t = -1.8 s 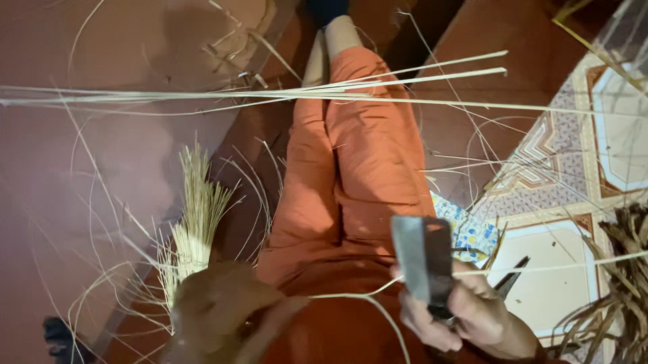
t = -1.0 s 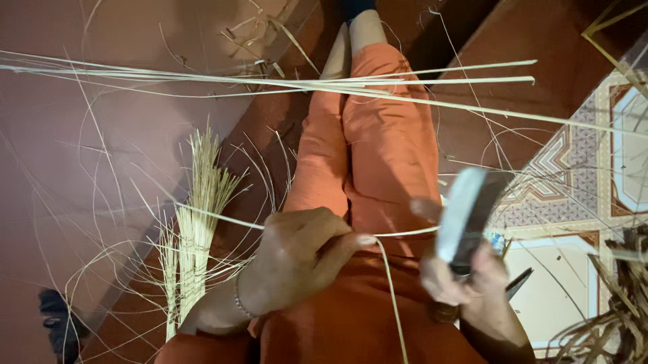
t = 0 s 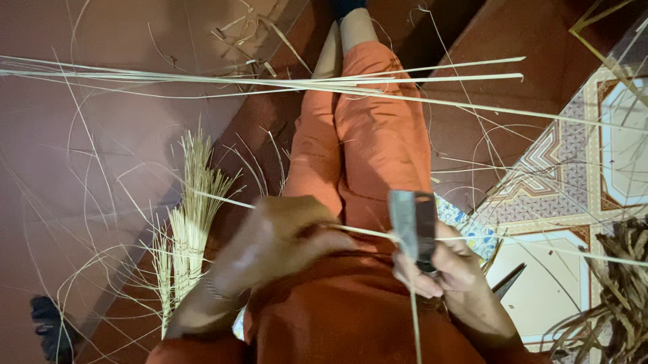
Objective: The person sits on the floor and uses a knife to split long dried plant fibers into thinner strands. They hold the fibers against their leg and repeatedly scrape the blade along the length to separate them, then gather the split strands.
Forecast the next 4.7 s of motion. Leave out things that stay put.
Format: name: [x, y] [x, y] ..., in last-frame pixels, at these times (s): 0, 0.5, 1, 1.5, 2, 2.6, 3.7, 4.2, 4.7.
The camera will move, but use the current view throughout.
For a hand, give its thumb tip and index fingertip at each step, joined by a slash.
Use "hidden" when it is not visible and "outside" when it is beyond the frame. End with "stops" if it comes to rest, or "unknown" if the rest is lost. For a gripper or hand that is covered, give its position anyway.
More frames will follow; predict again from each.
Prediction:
knife with wooden handle: [421, 253] [420, 202] [415, 177] [429, 164] [422, 182] [373, 196] [365, 165] [347, 141] [319, 142]
split pale fiber strip: [375, 234] [358, 205] [352, 179] [350, 172] [348, 159] [352, 171] [320, 147] [291, 141] [248, 149]
left hand: [350, 244]/[329, 228] [321, 216]/[294, 231] [350, 184]/[323, 193] [335, 177]/[311, 189] [342, 161]/[323, 170] [343, 169]/[338, 170] [306, 149]/[298, 149] [286, 141]/[269, 142] [258, 139]/[234, 143]
right hand: [446, 258]/[402, 246] [438, 191]/[405, 190] [430, 161]/[406, 155] [443, 137]/[422, 139] [435, 164]/[399, 168] [382, 178]/[352, 174] [358, 132]/[330, 130] [339, 101]/[314, 105] [300, 84]/[284, 99]

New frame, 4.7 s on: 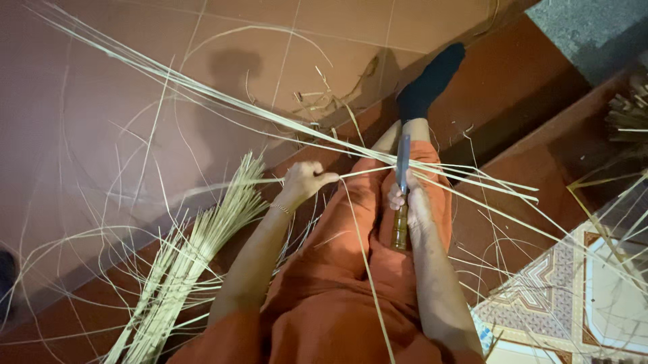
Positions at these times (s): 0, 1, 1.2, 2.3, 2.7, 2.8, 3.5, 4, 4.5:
knife with wooden handle: [402, 189] [415, 251] [417, 275] [460, 295] [456, 257] [471, 268] [403, 274] [421, 274] [413, 239]
split pale fiber strip: [342, 177] [396, 228] [395, 259] [387, 281] [372, 246] [374, 243] [382, 256] [384, 248] [374, 227]
left hand: [350, 173]/[327, 171] [389, 227]/[386, 224] [388, 260]/[382, 253] [329, 248]/[325, 242] [361, 239]/[351, 239] [364, 238]/[353, 239] [377, 250]/[366, 250] [349, 238]/[340, 235] [349, 225]/[338, 226]
right hand: [405, 148]/[389, 153] [427, 239]/[392, 228] [437, 276]/[395, 270] [478, 289]/[430, 266] [478, 251]/[444, 231] [484, 268]/[449, 245] [422, 271]/[380, 256] [436, 271]/[400, 255] [426, 227]/[401, 218]

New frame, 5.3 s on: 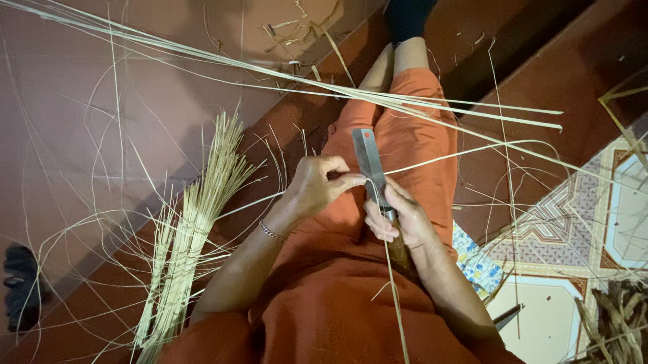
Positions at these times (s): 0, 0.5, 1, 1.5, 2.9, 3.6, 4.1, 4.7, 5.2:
knife with wooden handle: [383, 202] [393, 184] [388, 167] [363, 182] [368, 184] [365, 201] [353, 205] [351, 226] [360, 264]
split pale fiber strip: [367, 179] [353, 168] [326, 152] [345, 155] [354, 144] [368, 145] [359, 138] [294, 70] [260, 112]
left hand: [363, 180]/[345, 180] [305, 177]/[297, 176] [328, 146]/[311, 149] [348, 148]/[327, 152] [355, 140]/[349, 150] [372, 148]/[368, 134] [366, 142]/[369, 138] [279, 73]/[270, 88] [227, 117]/[225, 110]
right hand: [392, 186]/[364, 183] [398, 161]/[368, 157] [393, 126]/[366, 129] [358, 150]/[338, 154] [363, 136]/[335, 151] [357, 164]/[346, 180] [332, 167]/[320, 199] [338, 243]/[346, 204] [330, 266]/[356, 216]

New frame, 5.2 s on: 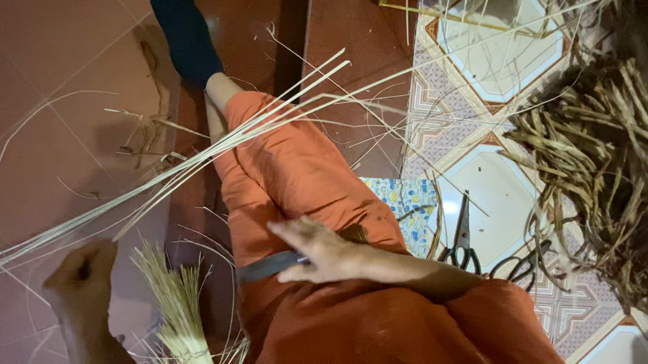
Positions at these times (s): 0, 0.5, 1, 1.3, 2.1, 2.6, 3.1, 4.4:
split pale fiber strip: [137, 217] [199, 215] [218, 213] [233, 205] [279, 205] [279, 194] [238, 182] [261, 205]
left hand: [110, 245]/[105, 240] [99, 300]/[98, 298] [98, 300]/[94, 298] [88, 319]/[87, 320] [271, 214]/[273, 206] [272, 202]/[271, 196] [231, 186]/[230, 184] [255, 207]/[253, 204]
right hand: [286, 280]/[275, 225] [291, 178]/[278, 159] [344, 183]/[336, 136] [372, 136]/[357, 139] [307, 179]/[283, 180] [358, 163]/[339, 199] [386, 158]/[374, 173] [360, 152]/[349, 153]

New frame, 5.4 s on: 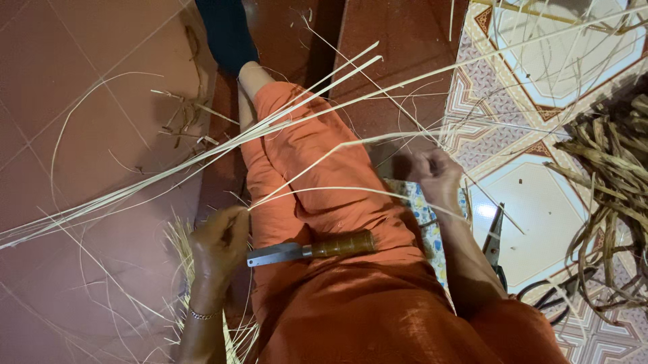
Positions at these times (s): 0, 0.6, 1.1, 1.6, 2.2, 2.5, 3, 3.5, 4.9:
split pale fiber strip: [253, 206] [268, 211] [254, 196] [268, 216] [255, 211] [243, 215] [235, 222] [218, 242] [181, 119]
left hand: [244, 213]/[243, 209] [214, 248]/[209, 240] [135, 274]/[120, 264] [139, 264]/[113, 247] [245, 218]/[245, 212] [226, 229]/[227, 224] [215, 245]/[218, 239] [203, 254]/[203, 248] unknown
right hand: [413, 164]/[411, 160] [414, 146]/[386, 146] [401, 153]/[393, 156] [350, 175]/[341, 176] [331, 165]/[326, 162] [368, 146]/[359, 145] [370, 149]/[358, 146] [373, 142]/[365, 139] [277, 66]/[277, 67]

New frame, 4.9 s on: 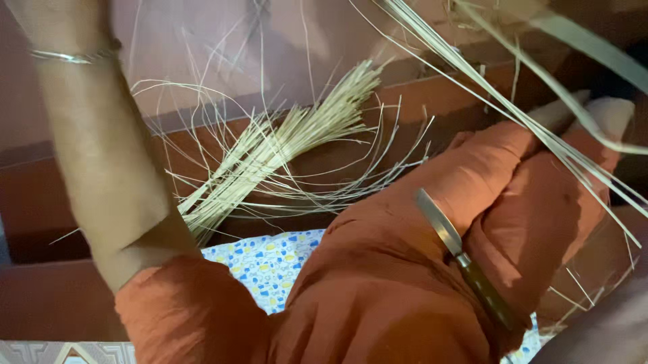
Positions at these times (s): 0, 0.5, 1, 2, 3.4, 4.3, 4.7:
knife with wooden handle: [464, 261] [464, 261] [464, 261] [464, 261] outside outside outside
split pale fiber strip: [516, 56] [239, 94] [321, 196] [304, 199] hidden hidden hidden
long pale fiber strip: [577, 172] [577, 172] [577, 172] [577, 172] outside [525, 276] [579, 322]
right hand: outside [616, 134]/[617, 134] [370, 161]/[367, 154] [520, 282]/[540, 272] outside outside [547, 354]/[546, 339]

